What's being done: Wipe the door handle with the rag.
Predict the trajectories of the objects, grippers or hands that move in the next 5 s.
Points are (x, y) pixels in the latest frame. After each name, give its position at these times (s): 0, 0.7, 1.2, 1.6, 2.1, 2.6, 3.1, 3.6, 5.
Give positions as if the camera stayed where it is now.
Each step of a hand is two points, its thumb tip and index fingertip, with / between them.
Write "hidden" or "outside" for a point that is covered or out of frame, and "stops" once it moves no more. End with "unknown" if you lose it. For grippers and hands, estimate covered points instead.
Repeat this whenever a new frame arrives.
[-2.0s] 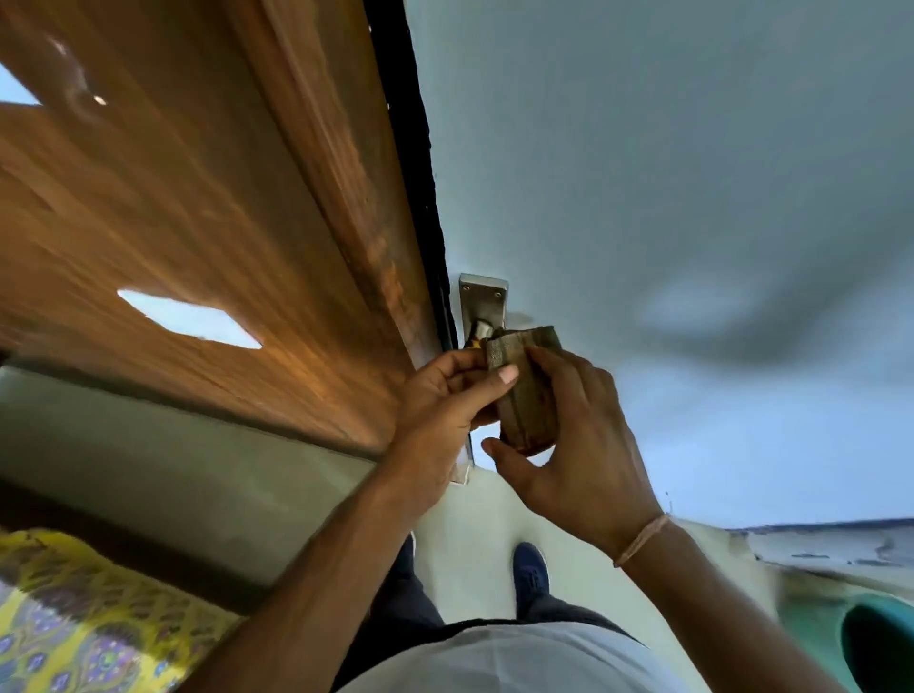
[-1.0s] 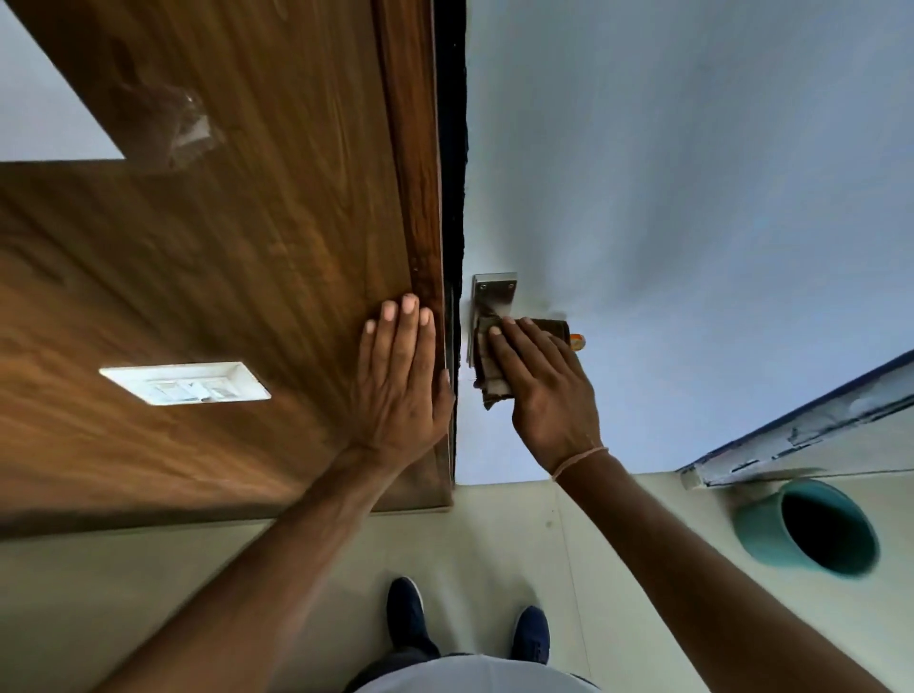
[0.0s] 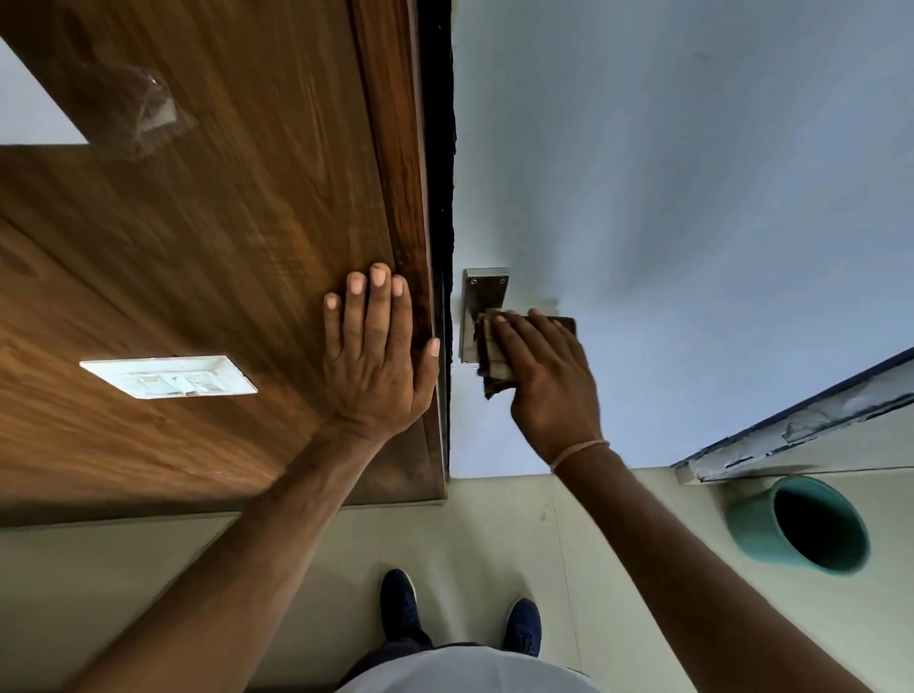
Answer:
folded brown rag: (507, 351) (495, 359) (498, 356) (525, 356) (544, 356) (524, 360) (502, 354) (510, 351) (556, 396)
right hand: (534, 374)/(513, 321) (522, 367)/(496, 328) (526, 366)/(500, 336) (551, 373)/(531, 323) (578, 389)/(565, 322) (557, 391)/(533, 326) (530, 365)/(486, 325) (518, 371)/(483, 339) (584, 437)/(572, 376)

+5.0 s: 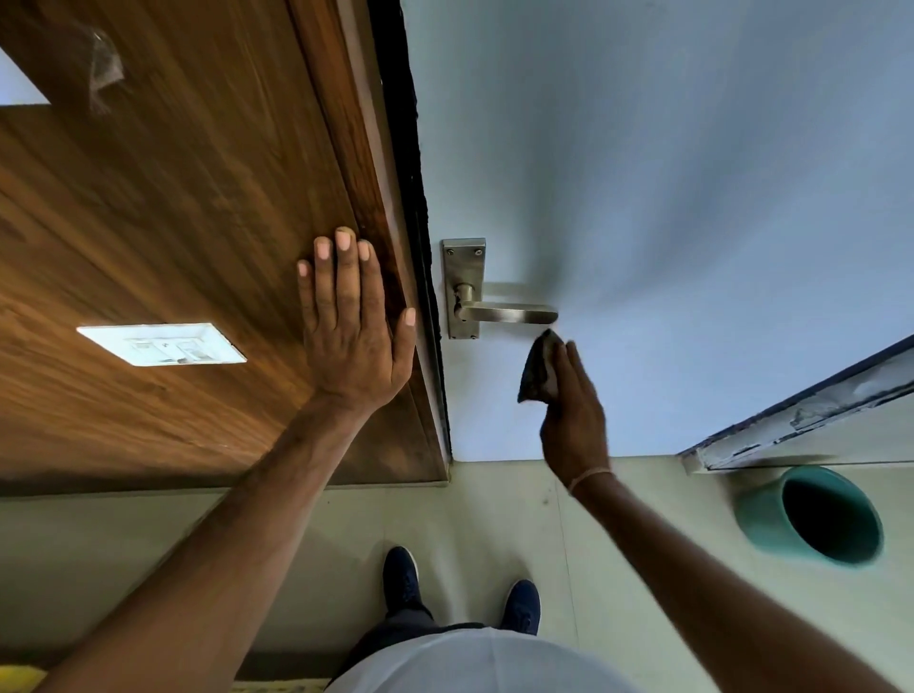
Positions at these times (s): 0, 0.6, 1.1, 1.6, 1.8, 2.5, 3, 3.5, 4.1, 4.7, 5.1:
folded brown rag: (538, 370) (502, 337) (482, 337) (503, 322) (491, 312) (518, 306) (536, 305) (563, 297) (501, 342) (461, 349) (448, 347)
right hand: (566, 411)/(554, 350) (505, 351)/(499, 321) (491, 356)/(485, 320) (504, 354)/(504, 294) (470, 339)/(477, 305) (502, 300)/(509, 301) (521, 298)/(527, 300) (543, 303)/(547, 296) (512, 348)/(508, 304) (486, 351)/(465, 306) (469, 333)/(454, 320)

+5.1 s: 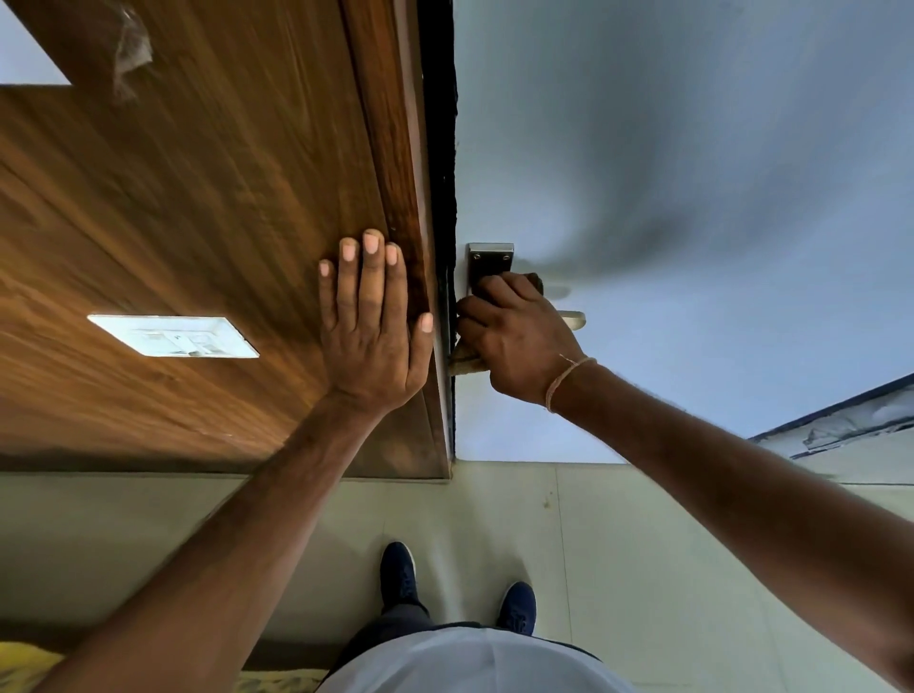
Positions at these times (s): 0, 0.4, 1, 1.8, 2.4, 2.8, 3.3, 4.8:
folded brown rag: (468, 354) (511, 338) (512, 352) (552, 327) (529, 317) (526, 326) (604, 355) outside
left hand: (417, 308)/(376, 247) (413, 310)/(377, 248) (413, 310)/(376, 246) (415, 311)/(376, 248) (416, 311)/(375, 248) (414, 309)/(374, 247) (419, 312)/(375, 247) outside
right hand: (491, 341)/(475, 326) (534, 346)/(514, 300) (503, 355)/(504, 333) (556, 330)/(537, 305) (541, 361)/(540, 303) (554, 353)/(531, 304) (605, 381)/(604, 335) outside

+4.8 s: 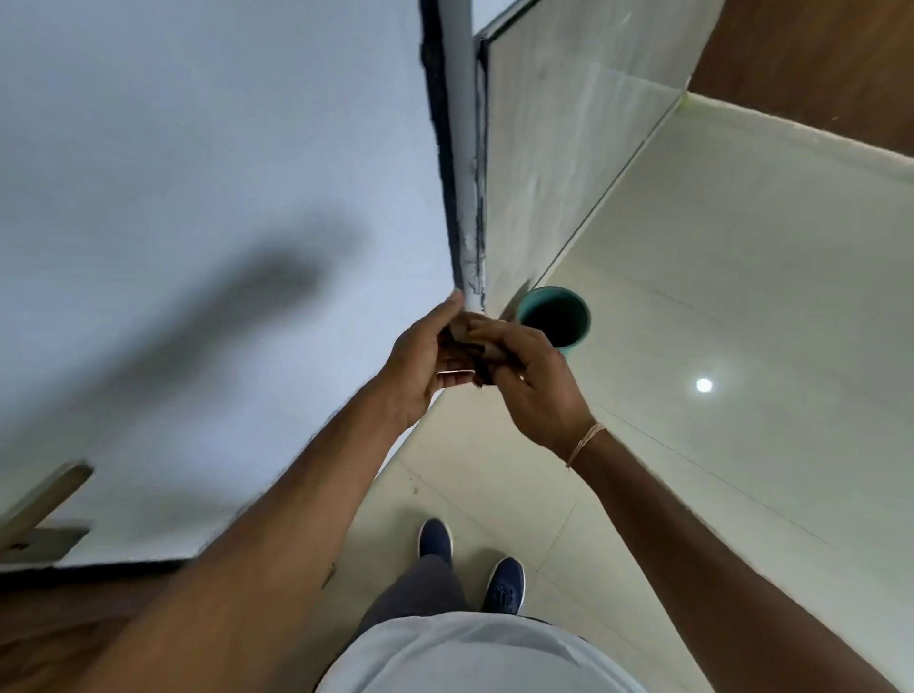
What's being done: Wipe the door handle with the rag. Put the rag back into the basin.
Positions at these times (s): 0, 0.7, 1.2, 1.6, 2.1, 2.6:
folded brown rag: (471, 344) (595, 220) (565, 289) (545, 327) (542, 335) (561, 285)
left hand: (459, 299)/(481, 329) (585, 204)/(587, 213) (556, 284)/(554, 284) (537, 309)/(538, 310) (540, 308)/(540, 313) (558, 285)/(546, 279)
right hand: (498, 367)/(468, 337) (610, 223)/(606, 229) (579, 288)/(583, 286) (554, 324)/(550, 319) (553, 332)/(553, 333) (570, 288)/(566, 277)

